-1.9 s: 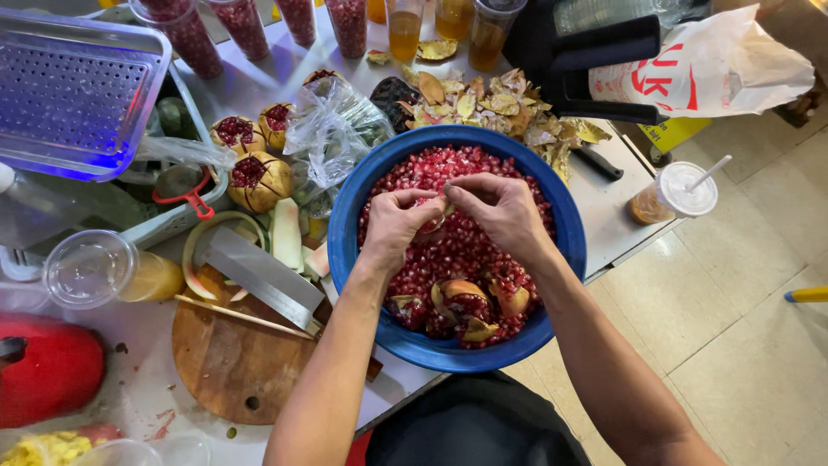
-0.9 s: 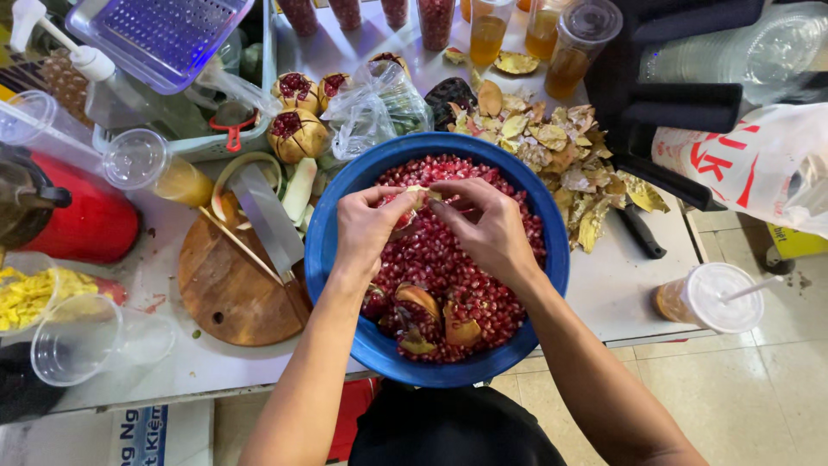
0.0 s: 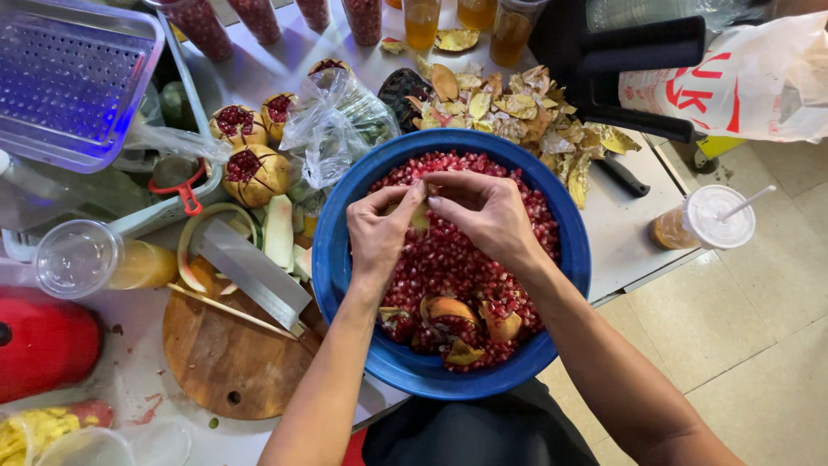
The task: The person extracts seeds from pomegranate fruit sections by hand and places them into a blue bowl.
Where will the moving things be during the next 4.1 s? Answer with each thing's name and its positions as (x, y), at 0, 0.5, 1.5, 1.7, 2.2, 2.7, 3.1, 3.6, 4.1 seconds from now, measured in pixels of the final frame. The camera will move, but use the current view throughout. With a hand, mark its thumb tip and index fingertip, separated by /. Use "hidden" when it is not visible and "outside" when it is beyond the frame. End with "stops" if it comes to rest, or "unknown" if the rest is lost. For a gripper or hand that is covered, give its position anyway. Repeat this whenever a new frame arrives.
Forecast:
pomegranate section with yellow rind: (418, 207) (414, 202) (427, 202) (440, 193) (454, 182) (426, 187) (443, 188) (438, 186) (425, 179)
yellow pomegranate peel scrap: hidden hidden (456, 183) (475, 172) (501, 132) (464, 153) (474, 147) (484, 141) hidden
left hand: (417, 186)/(423, 190) (405, 183)/(414, 183) (428, 166)/(428, 150) (470, 208)/(440, 176) (425, 170)/(450, 169) (412, 166)/(435, 166) (434, 169)/(432, 196) (420, 169)/(435, 172) (431, 175)/(430, 165)
right hand: (435, 202)/(429, 177) (439, 209)/(432, 187) (442, 198)/(438, 172) (458, 180)/(459, 182) (494, 130)/(494, 140) (451, 194)/(445, 172) (457, 182)/(462, 173) (500, 121)/(497, 123) (455, 175)/(455, 171)

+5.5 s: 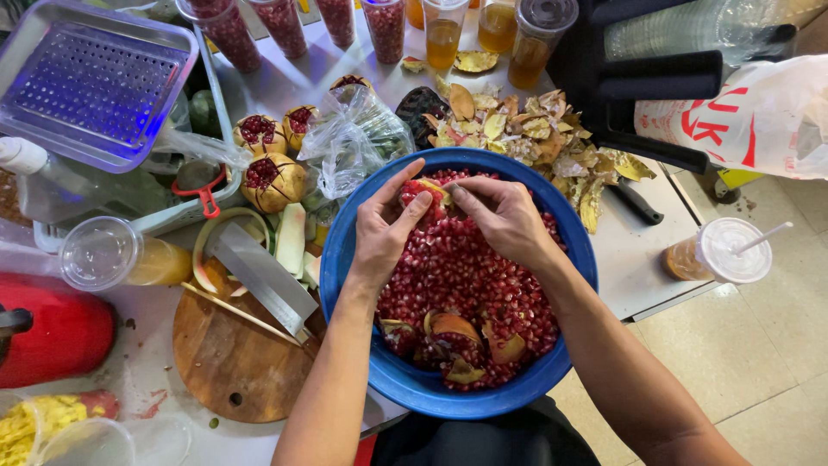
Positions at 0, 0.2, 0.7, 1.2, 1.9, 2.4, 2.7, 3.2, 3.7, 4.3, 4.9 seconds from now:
pomegranate section with yellow rind: (426, 198) (427, 194) (425, 195) (428, 196) (409, 192) (421, 194) (427, 191) (436, 192) stops
left hand: (426, 198)/(422, 164) (430, 203)/(424, 160) (432, 209)/(423, 164) (428, 206)/(420, 163) (406, 194)/(400, 161) (414, 194)/(416, 176) (419, 194)/(419, 178) (421, 192)/(429, 183) (415, 192)/(428, 183) (433, 207)/(429, 180) (441, 207)/(432, 180)
right hand: (455, 192)/(447, 184) (454, 196)/(452, 188) (445, 198)/(445, 191) (451, 194)/(445, 190) (450, 209)/(441, 194) (447, 192)/(440, 192) (443, 198)/(441, 189) (448, 192)/(448, 191) (453, 206)/(443, 182) (455, 188)/(453, 180) (463, 176)/(455, 191)

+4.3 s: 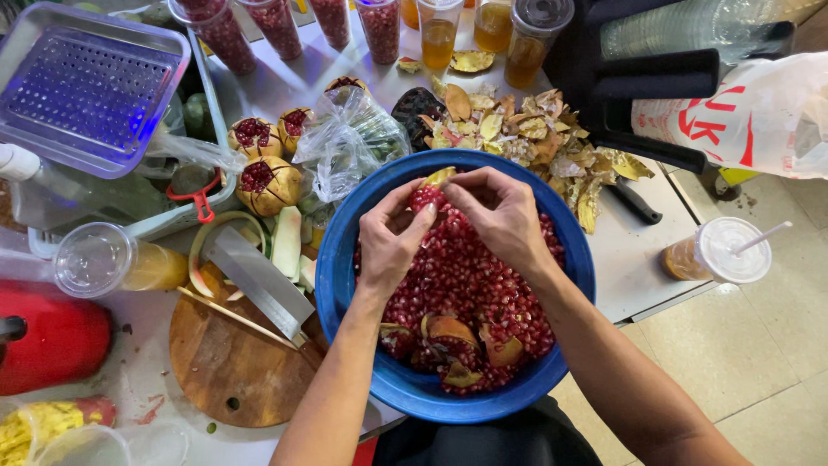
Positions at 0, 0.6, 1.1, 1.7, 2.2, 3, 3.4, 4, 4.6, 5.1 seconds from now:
left hand: (430, 208)/(426, 181) (438, 208)/(429, 182) (425, 202)/(420, 181) (416, 197)/(426, 181) (430, 209)/(440, 192) (423, 199)/(436, 184) (417, 197)/(431, 183) (429, 208)/(432, 190) (430, 208)/(427, 186) (420, 199)/(421, 181)

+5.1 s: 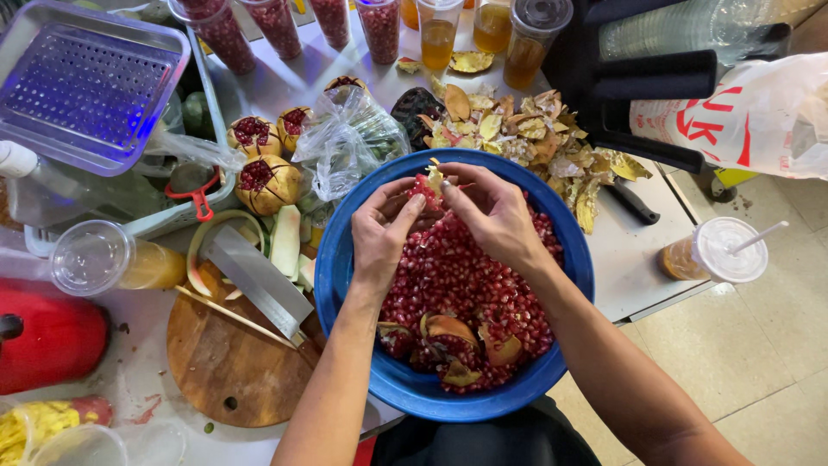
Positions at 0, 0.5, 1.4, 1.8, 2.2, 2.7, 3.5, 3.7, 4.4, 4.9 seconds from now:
pomegranate section with yellow rind: (430, 186) (430, 187) (432, 207) (436, 204) (426, 207) (430, 205) (431, 210) (430, 208) (421, 192) (419, 186)
left hand: (419, 198)/(420, 179) (421, 200)/(425, 176) (433, 211)/(428, 191) (428, 210)/(427, 187) (421, 210)/(421, 188) (426, 207)/(428, 189) (423, 210)/(427, 194) (423, 210)/(427, 193) (412, 193)/(410, 184) (413, 191)/(404, 173)
right hand: (446, 191)/(442, 170) (454, 185)/(439, 165) (436, 198)/(433, 184) (447, 187)/(437, 179) (443, 201)/(437, 180) (444, 196)/(437, 186) (444, 201)/(436, 192) (444, 199)/(436, 190) (426, 210)/(433, 207) (429, 206)/(429, 196)

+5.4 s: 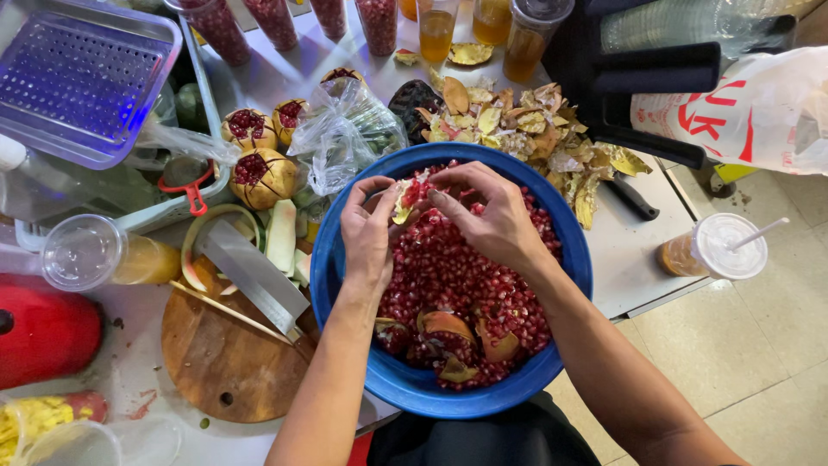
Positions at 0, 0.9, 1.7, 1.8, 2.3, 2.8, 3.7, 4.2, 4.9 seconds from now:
pomegranate section with yellow rind: (408, 198) (418, 186) (414, 184) (415, 184) (409, 181) (410, 185) (422, 181) stops
left hand: (392, 189)/(392, 183) (418, 199)/(427, 183) (412, 196)/(421, 178) (412, 194)/(420, 178) (407, 190)/(411, 179) (418, 199)/(420, 183) (420, 191)/(432, 183) (424, 197)/(427, 184) (417, 193)/(426, 182)
right hand: (434, 197)/(434, 181) (443, 191)/(436, 187) (442, 188)/(436, 182) (441, 187)/(434, 180) (438, 204)/(433, 179) (439, 191)/(437, 178) (442, 190)/(437, 183) (440, 182)/(434, 186) (443, 183)/(433, 180)

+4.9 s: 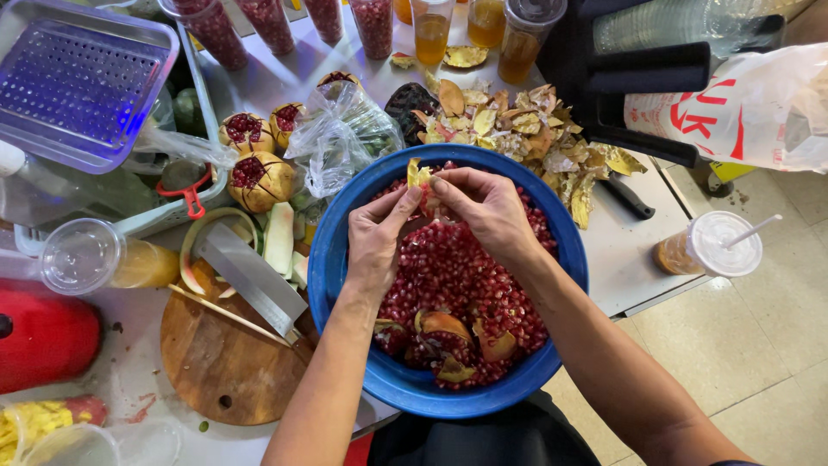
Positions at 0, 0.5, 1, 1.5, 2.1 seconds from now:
pomegranate section with yellow rind: (419, 180) (414, 179) (412, 184) (398, 200) (444, 137)
left hand: (414, 194)/(423, 183) (413, 196)/(407, 176) (417, 201)/(412, 183) (396, 212)/(391, 198) (431, 140)/(431, 130)
right hand: (439, 183)/(429, 181) (423, 195)/(428, 176) (427, 189)/(423, 178) (434, 190)/(422, 187) (506, 143)/(490, 153)

